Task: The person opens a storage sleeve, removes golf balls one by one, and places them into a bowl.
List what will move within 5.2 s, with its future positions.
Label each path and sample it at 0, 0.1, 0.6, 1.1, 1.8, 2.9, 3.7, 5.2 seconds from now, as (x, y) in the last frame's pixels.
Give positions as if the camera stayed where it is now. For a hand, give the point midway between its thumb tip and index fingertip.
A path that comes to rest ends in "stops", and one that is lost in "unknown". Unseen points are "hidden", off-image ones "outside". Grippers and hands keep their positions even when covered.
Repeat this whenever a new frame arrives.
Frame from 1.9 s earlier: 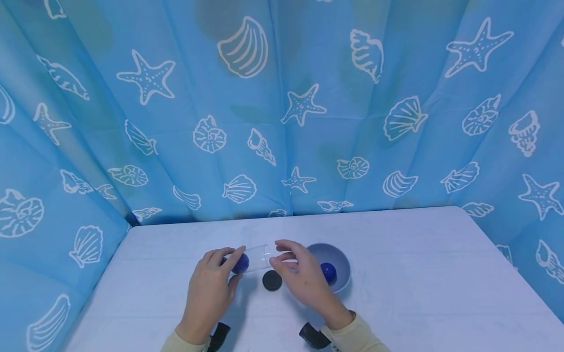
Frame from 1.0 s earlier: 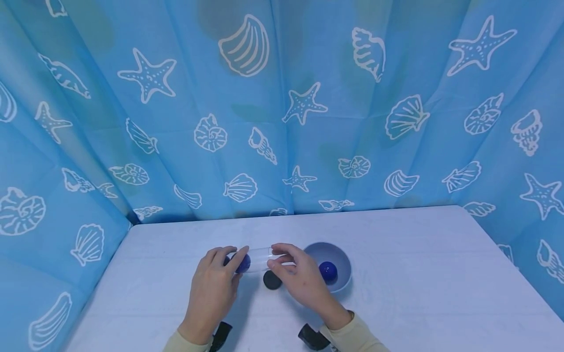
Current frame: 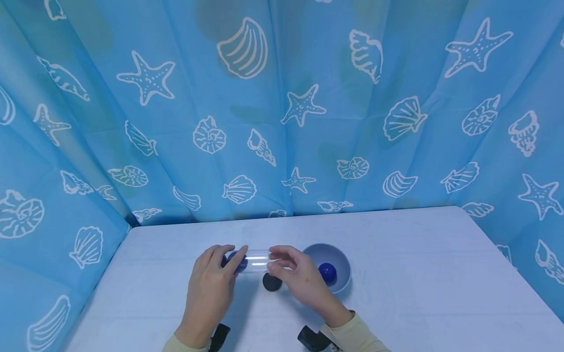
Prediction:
blue golf ball: (238, 262) (238, 262) (266, 262) (269, 261) (269, 261) (273, 257) (284, 249) (302, 247)
blue golf ball: (222, 261) (222, 261) (246, 261) (249, 261) (249, 261) (233, 261) (219, 261) (219, 259)
right hand: (273, 252) (273, 252) (273, 252) (273, 252) (274, 251) (278, 247) (287, 241) (303, 240)

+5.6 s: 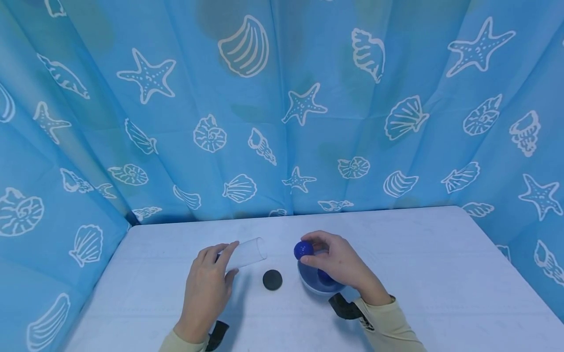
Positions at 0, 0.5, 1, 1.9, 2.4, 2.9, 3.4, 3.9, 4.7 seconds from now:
blue golf ball: (304, 251) (309, 256) (311, 259) (310, 262) (311, 264) (313, 267) stops
right hand: (305, 245) (309, 250) (310, 255) (309, 259) (309, 261) (311, 264) (311, 264) (311, 254) (307, 236)

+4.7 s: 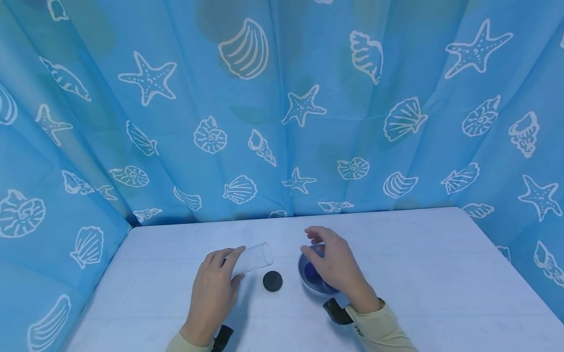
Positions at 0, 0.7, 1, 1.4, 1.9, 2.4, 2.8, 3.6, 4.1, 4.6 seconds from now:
blue golf ball: (224, 262) (226, 263) (227, 263) (227, 263) (227, 262) (226, 262) (224, 262) (246, 261) (267, 261) (269, 261)
right hand: (307, 237) (291, 243) (287, 243) (281, 245) (278, 250) (277, 250) stops

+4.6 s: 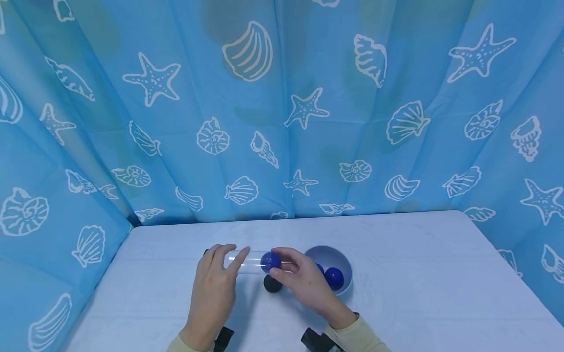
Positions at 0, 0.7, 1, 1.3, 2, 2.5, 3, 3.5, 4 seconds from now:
blue golf ball: (271, 262) (277, 257) (281, 253) (287, 249) (297, 246) (304, 246) (309, 247) (314, 250) (315, 252)
right hand: (275, 253) (280, 248) (285, 245) (291, 242) (300, 240) (306, 240) (311, 241) (315, 244) (317, 246)

